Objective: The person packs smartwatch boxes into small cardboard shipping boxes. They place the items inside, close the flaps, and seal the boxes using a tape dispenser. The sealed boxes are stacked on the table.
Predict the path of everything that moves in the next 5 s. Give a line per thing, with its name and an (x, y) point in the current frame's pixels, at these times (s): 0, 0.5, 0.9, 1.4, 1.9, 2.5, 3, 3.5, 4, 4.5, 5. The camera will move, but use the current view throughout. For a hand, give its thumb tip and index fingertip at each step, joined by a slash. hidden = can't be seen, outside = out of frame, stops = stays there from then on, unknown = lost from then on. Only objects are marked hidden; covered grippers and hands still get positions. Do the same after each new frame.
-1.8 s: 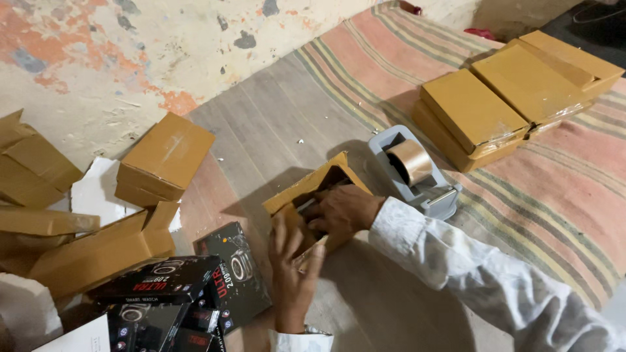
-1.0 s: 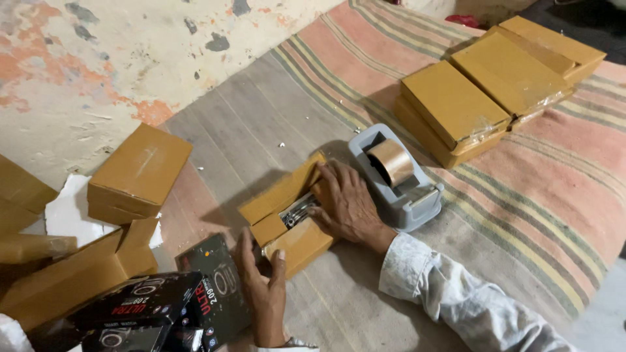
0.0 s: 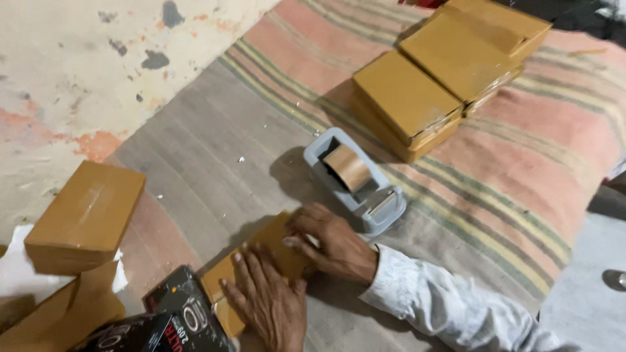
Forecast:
small brown cardboard shipping box: (256, 269) (257, 259) (257, 259) (257, 259) (274, 248) (266, 255) (273, 251) (269, 254) (279, 248) (280, 259) (275, 254)
strip of clear tape: hidden hidden (376, 186) (386, 203) (417, 253) (253, 263) (254, 267) (255, 273) hidden hidden hidden
left hand: (309, 267)/(255, 244) (367, 232)/(319, 217) (385, 224)/(358, 227) (380, 223)/(355, 218) (319, 265)/(256, 249) (275, 310)/(236, 273) (282, 303)/(237, 274) (257, 311)/(236, 282) (251, 314)/(207, 296) (282, 307)/(206, 287) (279, 308)/(205, 285)
right hand: (297, 239)/(299, 227) (372, 180)/(383, 188) (380, 193)/(395, 202) (395, 219)/(402, 230) (420, 250)/(422, 264) (255, 254)/(275, 255) (253, 260)/(268, 247) (300, 254)/(321, 246) (221, 285)/(218, 246) (250, 233)/(249, 202) (265, 260)/(261, 222)

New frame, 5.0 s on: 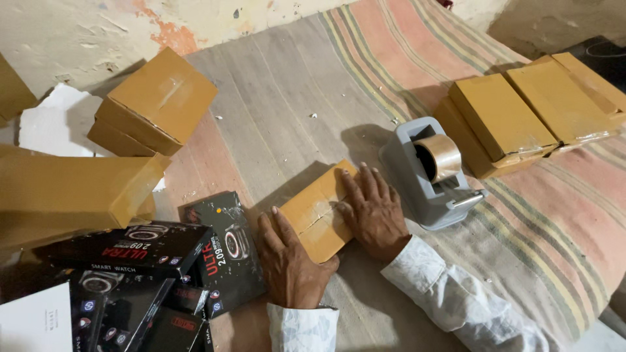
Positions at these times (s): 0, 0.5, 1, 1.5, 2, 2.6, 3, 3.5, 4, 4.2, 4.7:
small brown cardboard shipping box: (321, 210) (320, 212) (325, 212) (327, 210) (326, 210) (334, 230) (332, 234) (340, 240) stops
left hand: (334, 255)/(271, 206) (330, 259)/(271, 208) (333, 263)/(268, 208) (330, 264)/(270, 206) (328, 272)/(270, 208) (327, 243)/(311, 263) (332, 238)/(315, 228) (337, 243)/(326, 227) (333, 240)/(319, 226) (321, 231)/(315, 228) (323, 233)/(314, 221)
right hand: (337, 205)/(345, 168) (322, 199)/(336, 163) (303, 209)/(303, 172) (289, 213)/(290, 175) (303, 248)/(301, 200) (319, 206)/(343, 172) (319, 203)/(340, 166) (347, 325)/(345, 255) (352, 280)/(352, 213) (354, 316)/(348, 242) (411, 287)/(392, 239)

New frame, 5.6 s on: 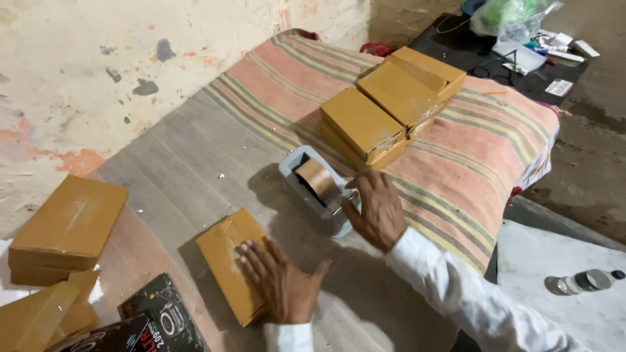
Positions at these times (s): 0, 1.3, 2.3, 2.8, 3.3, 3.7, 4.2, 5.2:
strip of clear tape: hidden (349, 214) (269, 275) (249, 264) (224, 280) (227, 264) (240, 275) (240, 271)
left hand: (326, 258)/(264, 233) (344, 224)/(295, 224) (253, 285)/(256, 264) (228, 291)/(228, 295) (216, 290)/(214, 293) (219, 282)/(214, 285) (232, 287)/(226, 296) (233, 296)/(221, 298)
right hand: (343, 205)/(352, 191) (356, 217)/(363, 226) (303, 280)/(281, 274) (289, 249)/(282, 239) (250, 287)/(233, 278) (247, 263)/(246, 261) (251, 267)/(250, 251) (249, 263)/(253, 249)

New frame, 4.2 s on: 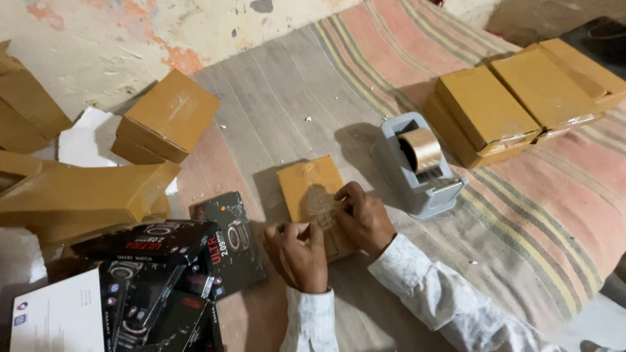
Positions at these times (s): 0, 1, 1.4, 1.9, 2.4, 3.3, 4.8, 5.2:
small brown cardboard shipping box: (319, 208) (321, 208) (318, 205) (318, 208) (323, 207) (340, 232) (342, 215) (330, 223)
left hand: (317, 224)/(308, 229) (314, 232)/(297, 230) (304, 242)/(300, 236) (291, 215)/(298, 228) (290, 217)/(296, 223) (264, 236)/(277, 210) (292, 207)/(291, 202) (305, 209)/(302, 195)
right hand: (340, 211)/(343, 195) (343, 205)/(349, 194) (281, 208)/(293, 168) (284, 199)/(295, 158) (310, 285)/(313, 210) (383, 173)/(373, 154) (300, 212)/(305, 200) (329, 214)/(348, 174)

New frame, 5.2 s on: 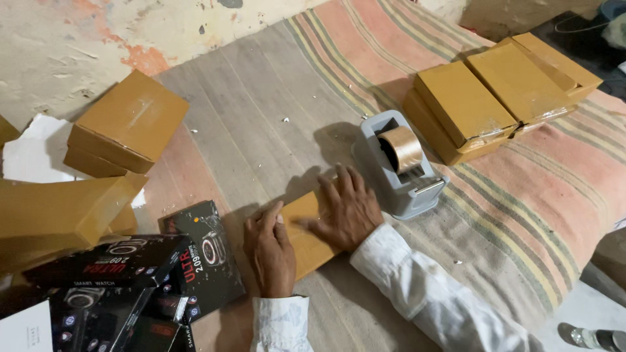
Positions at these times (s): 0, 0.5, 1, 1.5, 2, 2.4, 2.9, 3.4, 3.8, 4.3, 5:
small brown cardboard shipping box: (308, 230) (307, 217) (301, 215) (310, 218) (304, 226) (306, 224) (303, 218) (302, 217) (315, 215) (303, 227) (438, 77)
left hand: (280, 218)/(277, 202) (306, 263)/(284, 203) (293, 232)/(256, 204) (280, 214)/(259, 203) (289, 214)/(251, 210) (307, 222)/(257, 207) (279, 222)/(250, 203) (258, 232)/(273, 218) (269, 229)/(282, 213) (263, 239)/(278, 224) (229, 218)/(258, 204)
right hand: (307, 221)/(325, 178) (335, 249)/(329, 192) (318, 216)/(340, 172) (285, 220)/(297, 187) (299, 194)/(325, 177) (301, 209)/(323, 175) (315, 192)/(315, 168) (306, 182)/(328, 143) (290, 205)/(287, 168) (309, 175)/(318, 143) (506, 100)/(494, 87)

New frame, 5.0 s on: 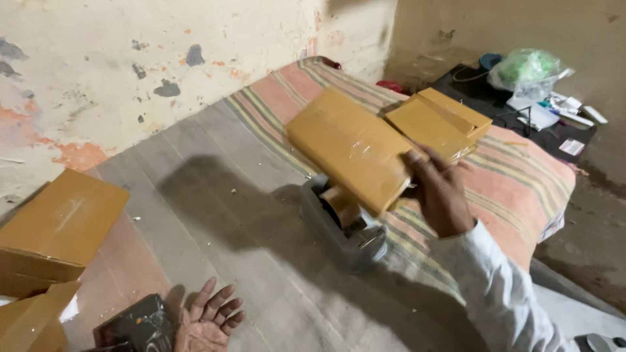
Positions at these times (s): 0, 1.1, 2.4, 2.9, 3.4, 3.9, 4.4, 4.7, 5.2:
small brown cardboard shipping box: (352, 149) (353, 176) stops
small brown cardboard shipping box: (61, 230) (61, 230) (264, 298) (244, 319) (262, 322) (276, 317) (278, 308) (276, 311) (284, 304)
black smartwatch box: hidden hidden hidden hidden hidden hidden outside outside (303, 316)
left hand: (180, 306)/(212, 283) (234, 295)/(237, 287) (164, 322)/(188, 289) (194, 308)/(164, 297) (187, 344)/(186, 297) (181, 342)/(191, 302) (168, 331)/(181, 302) (176, 334)/(181, 298) (221, 350)/(199, 289)
right hand: (413, 159)/(404, 147) (245, 293)/(228, 270) (268, 261)/(246, 253) (278, 312)/(255, 285) (287, 297)/(274, 281) (331, 328)/(318, 327) outside outside (343, 351)/(303, 272)

